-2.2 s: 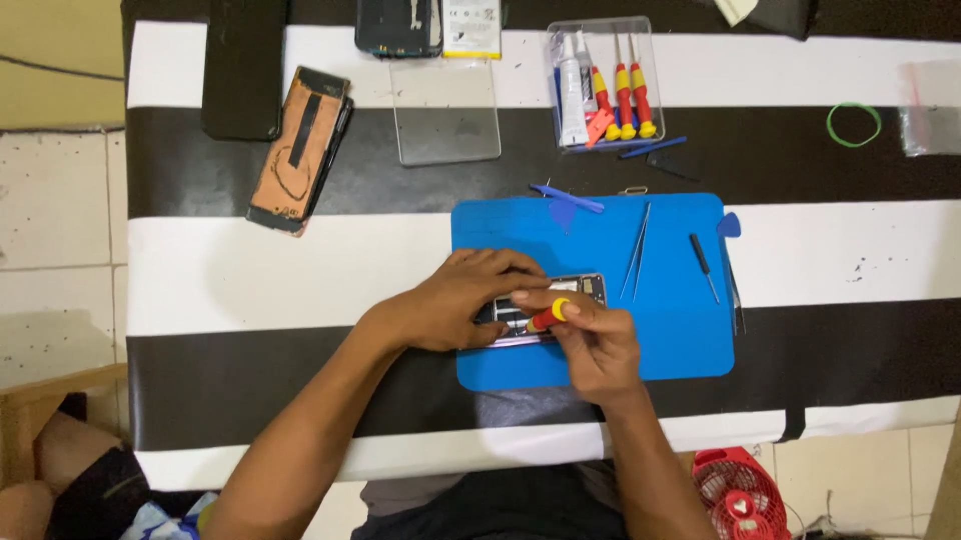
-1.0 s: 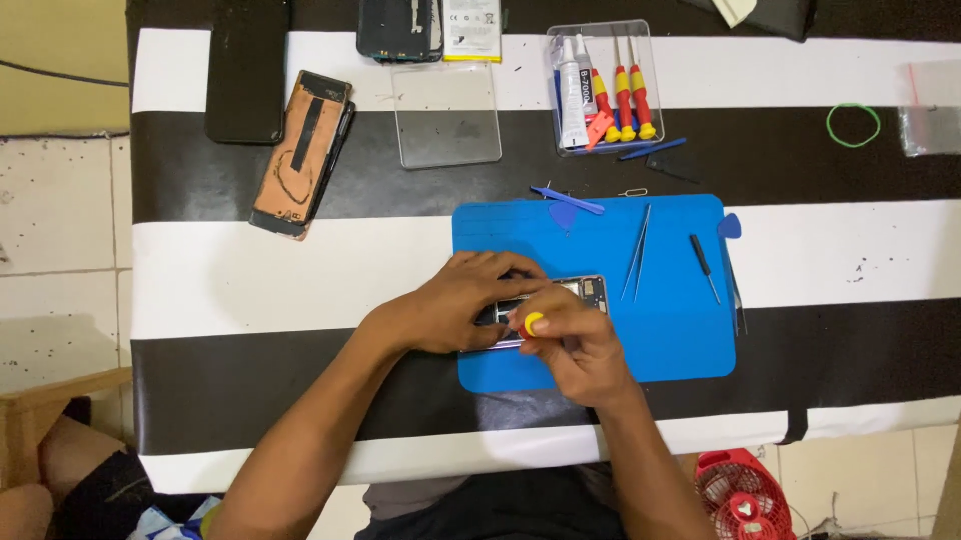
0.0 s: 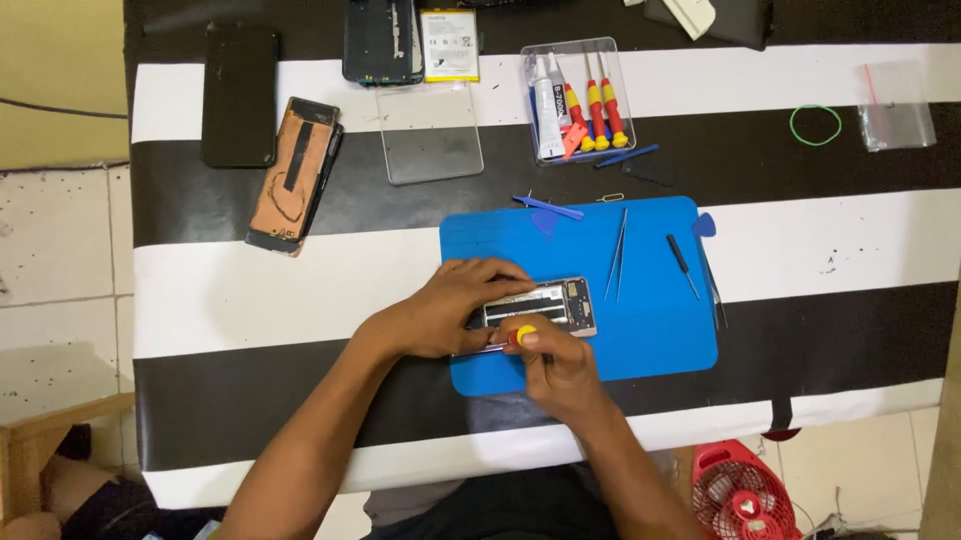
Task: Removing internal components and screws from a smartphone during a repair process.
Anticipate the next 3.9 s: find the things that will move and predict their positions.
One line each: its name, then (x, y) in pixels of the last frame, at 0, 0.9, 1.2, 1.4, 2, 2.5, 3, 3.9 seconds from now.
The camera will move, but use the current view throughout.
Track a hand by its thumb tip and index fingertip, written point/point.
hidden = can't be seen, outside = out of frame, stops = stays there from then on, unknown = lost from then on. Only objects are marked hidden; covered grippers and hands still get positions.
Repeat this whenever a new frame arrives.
red and yellow screwdriver: (515, 339) (619, 200) (614, 202) (611, 200) (622, 204) (508, 259) (477, 262) (478, 259)
silver metal tweezers: (619, 253) (619, 253) (619, 253) (619, 253) (619, 253) (619, 253) (625, 239) (604, 214)
left hand: (490, 338)/(535, 289) (508, 332)/(531, 292) (509, 332)/(530, 292) (510, 333)/(531, 291) (510, 334)/(531, 293) (507, 287)/(511, 247) (506, 279)/(508, 265) (511, 279)/(510, 264)
right hand: (515, 339)/(523, 337) (600, 220)/(672, 163) (594, 219)/(662, 167) (591, 219)/(657, 166) (596, 225)/(670, 171) (526, 281)/(549, 227) (628, 270)/(640, 259) (587, 225)/(578, 220)

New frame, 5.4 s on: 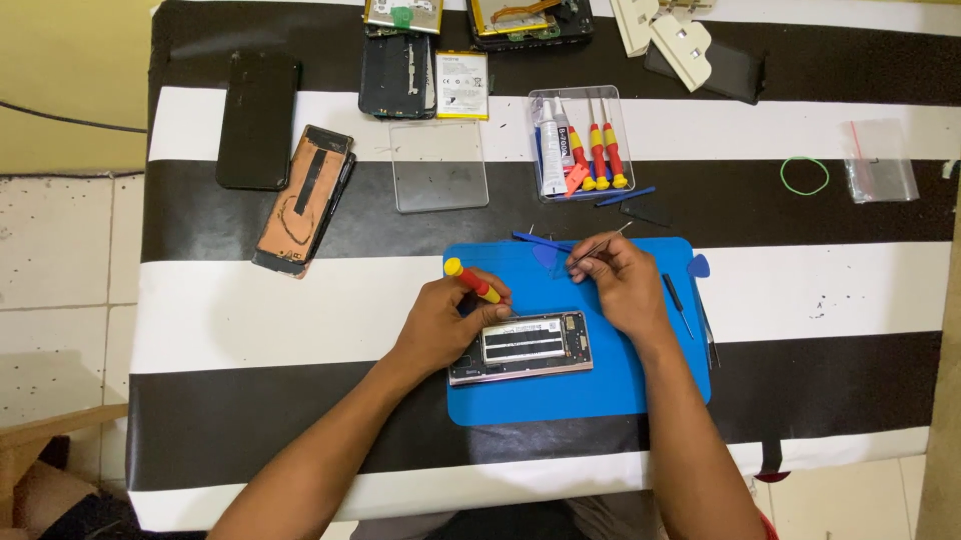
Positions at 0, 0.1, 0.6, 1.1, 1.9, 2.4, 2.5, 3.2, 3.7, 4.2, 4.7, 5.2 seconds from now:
red and yellow screwdriver: (479, 287) (479, 286) (479, 286) (479, 286) (474, 289) (491, 325) (498, 330) (506, 338) (508, 340) (510, 341) stops
silver metal tweezers: (599, 247) (599, 245) (597, 246) (595, 247) (599, 343) (584, 415) (588, 412) stops
left hand: (510, 306)/(509, 291) (510, 307)/(509, 292) (510, 307)/(509, 292) (510, 306)/(509, 291) (505, 308)/(504, 288) (522, 343)/(519, 334) (526, 348)/(519, 340) (534, 356)/(525, 345) (539, 357)/(530, 345) stops
right hand: (582, 258)/(574, 255) (583, 258)/(576, 253) (582, 261)/(577, 251) (581, 263)/(577, 251) (574, 337)/(582, 339) (563, 399)/(572, 411) (566, 399)/(577, 410) stops

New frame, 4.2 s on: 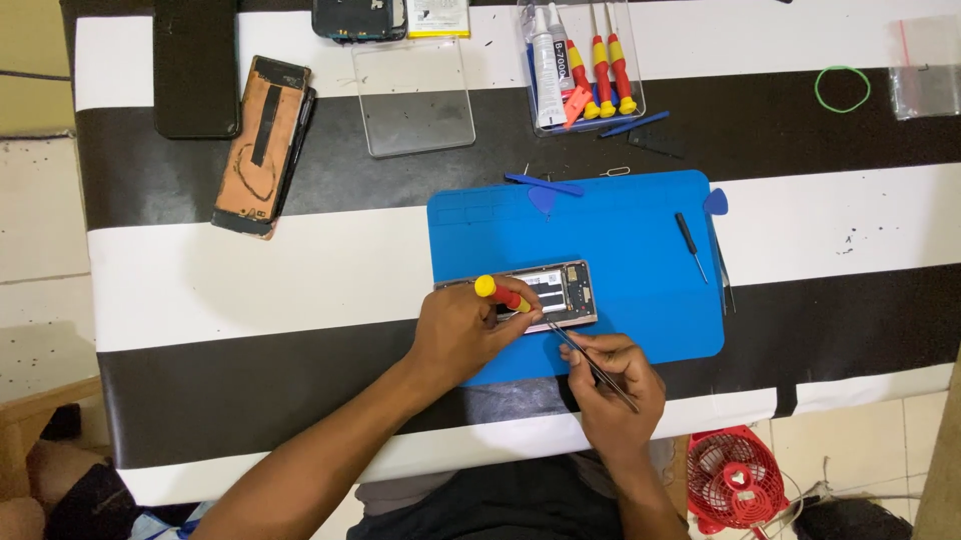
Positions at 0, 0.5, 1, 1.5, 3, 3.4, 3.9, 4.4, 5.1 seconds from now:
red and yellow screwdriver: (508, 297) (509, 299) (514, 301) (531, 314) (582, 313) stops
silver metal tweezers: (595, 368) (594, 365) (594, 365) (595, 370) (630, 270) stops
left hand: (538, 314)/(528, 301) (539, 315)/(530, 303) (541, 319)/(535, 302) (543, 323)/(546, 308) (499, 257)/(506, 242) (492, 247)/(503, 235) (478, 234)/(493, 228) (471, 227)/(488, 223) (504, 296)/(499, 274)
right hand: (572, 358)/(589, 369) (574, 354)/(586, 367) (574, 356)/(590, 369) (571, 357)/(586, 367) (579, 318)/(591, 295) (582, 320)/(584, 306) (579, 326)/(602, 310) (604, 323)/(596, 323) (585, 318)/(600, 310)

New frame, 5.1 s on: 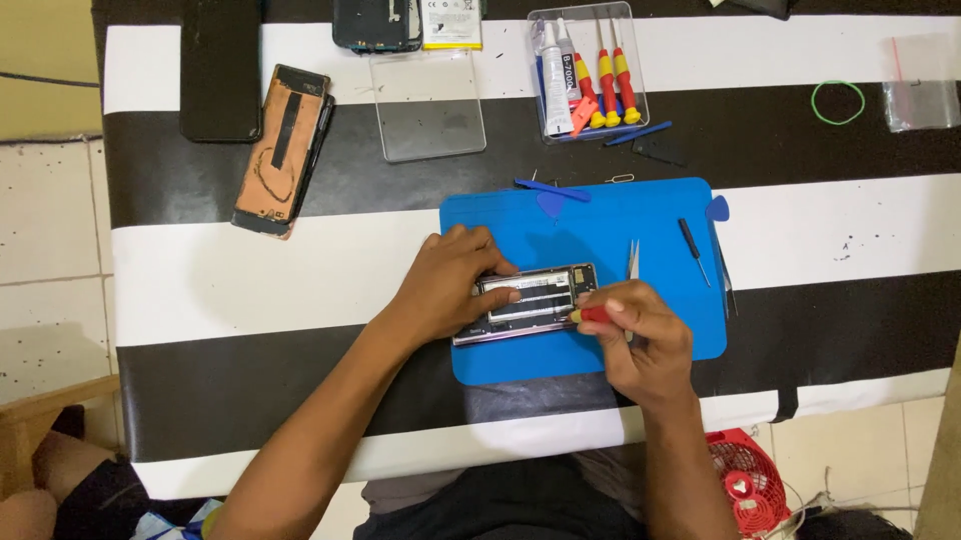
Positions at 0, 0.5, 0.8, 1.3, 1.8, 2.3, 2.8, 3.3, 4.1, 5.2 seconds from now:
red and yellow screwdriver: (590, 314) (585, 314) (594, 314) (565, 312) (587, 329) (631, 302) (626, 301) (627, 305) (645, 340) (627, 327)
opened smartphone with pink frame: (526, 305) (526, 305) (526, 305) (526, 305) (526, 305) (526, 305) (526, 305) (526, 305) (526, 305) (519, 245)
left hand: (512, 296)/(508, 275) (513, 298)/(505, 278) (515, 298)/(507, 277) (514, 298)/(505, 276) (460, 213)/(465, 199) (448, 209)/(456, 201) (431, 217)/(441, 211) (441, 225)/(451, 220) (452, 246)/(466, 229) (466, 220)/(467, 221)
right hand: (591, 317)/(607, 308) (591, 316)/(595, 301) (589, 316)/(601, 303) (559, 323)/(550, 311) (578, 325)/(610, 320) (608, 297)/(688, 268) (598, 302)/(663, 268) (600, 305)/(666, 274) (678, 320)/(679, 296) (643, 300)/(666, 277)

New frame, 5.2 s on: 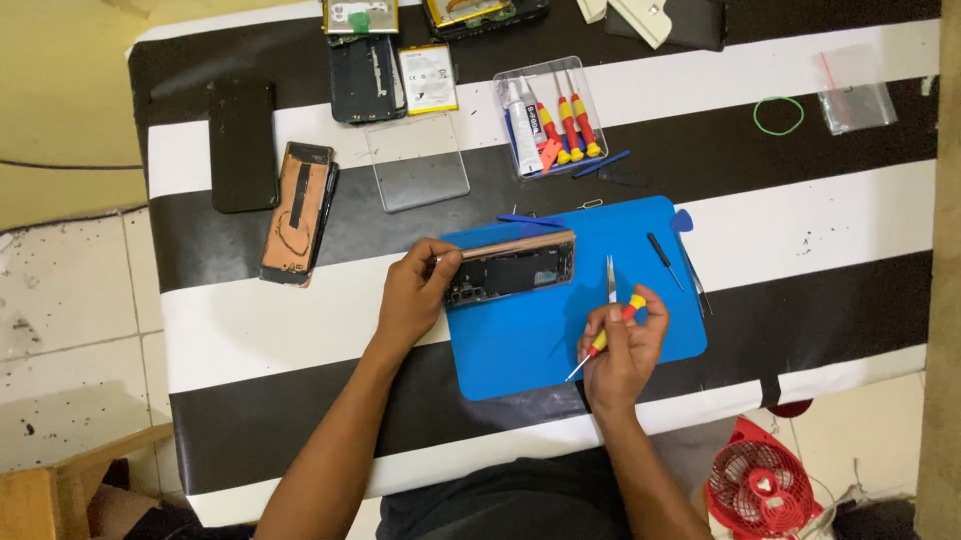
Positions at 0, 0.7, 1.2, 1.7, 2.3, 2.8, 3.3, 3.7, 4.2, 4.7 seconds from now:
red and yellow screwdriver: (608, 334) (591, 334) (563, 324) (566, 324) (572, 351) (573, 351) (590, 353) (532, 378) (490, 352) (515, 358)
opened smartphone with pink frame: (508, 272) (493, 353) (495, 343) (499, 344) (493, 336) stops
thin black charging coil sheet: (510, 274) (492, 357) (494, 350) (497, 349) (492, 341) (492, 338) (492, 338) (492, 338) (482, 331) (498, 324)
left hand: (457, 255)/(459, 256) (505, 281)/(502, 288) (472, 276)/(509, 261) (475, 290)/(511, 266) (484, 265)/(496, 263) (466, 238)/(470, 254) (467, 236)/(473, 254) (465, 234)/(471, 253) (455, 236)/(464, 256) (456, 237)/(465, 255)
right hand: (618, 309)/(637, 287) (587, 314)/(597, 289) (549, 317)/(557, 292) (554, 323)/(562, 291) (564, 338)/(575, 303) (559, 352)/(556, 326) (564, 353)/(570, 335) (502, 377)/(516, 332) (471, 365)/(497, 318) (502, 363)/(513, 347)

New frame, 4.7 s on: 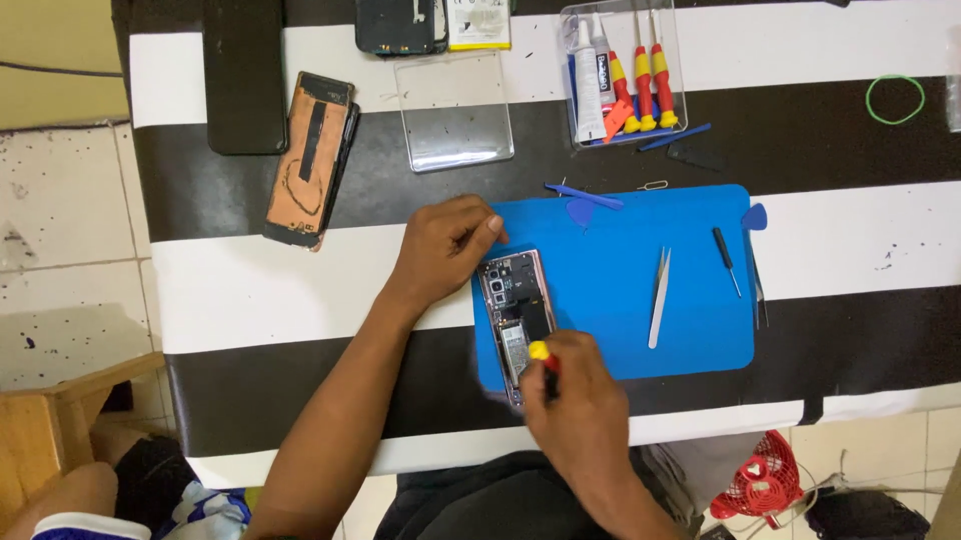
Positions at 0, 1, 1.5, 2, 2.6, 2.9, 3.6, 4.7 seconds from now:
red and yellow screwdriver: (548, 361) (617, 344) (603, 342) (602, 342) (605, 342) (615, 326) (545, 213) (496, 182)
silver metal tweezers: (659, 299) (659, 299) (659, 299) (659, 299) (659, 299) (659, 299) (659, 299) (699, 312)
thin black charging coil sheet: (535, 324) (572, 323) stops
left hand: (500, 222)/(505, 241) (499, 196)/(498, 234) (498, 197)/(499, 232) (488, 188)/(501, 216) (503, 170)/(508, 215) (501, 180)/(510, 215) (511, 208)/(526, 190) (501, 190)/(502, 146)
right hand: (532, 365)/(547, 349) (595, 338)/(605, 312) (595, 329)/(595, 314) (593, 331)/(599, 314) (596, 339)/(603, 310) (604, 336)/(608, 304) (547, 218)/(567, 210) (681, 313)/(692, 305)

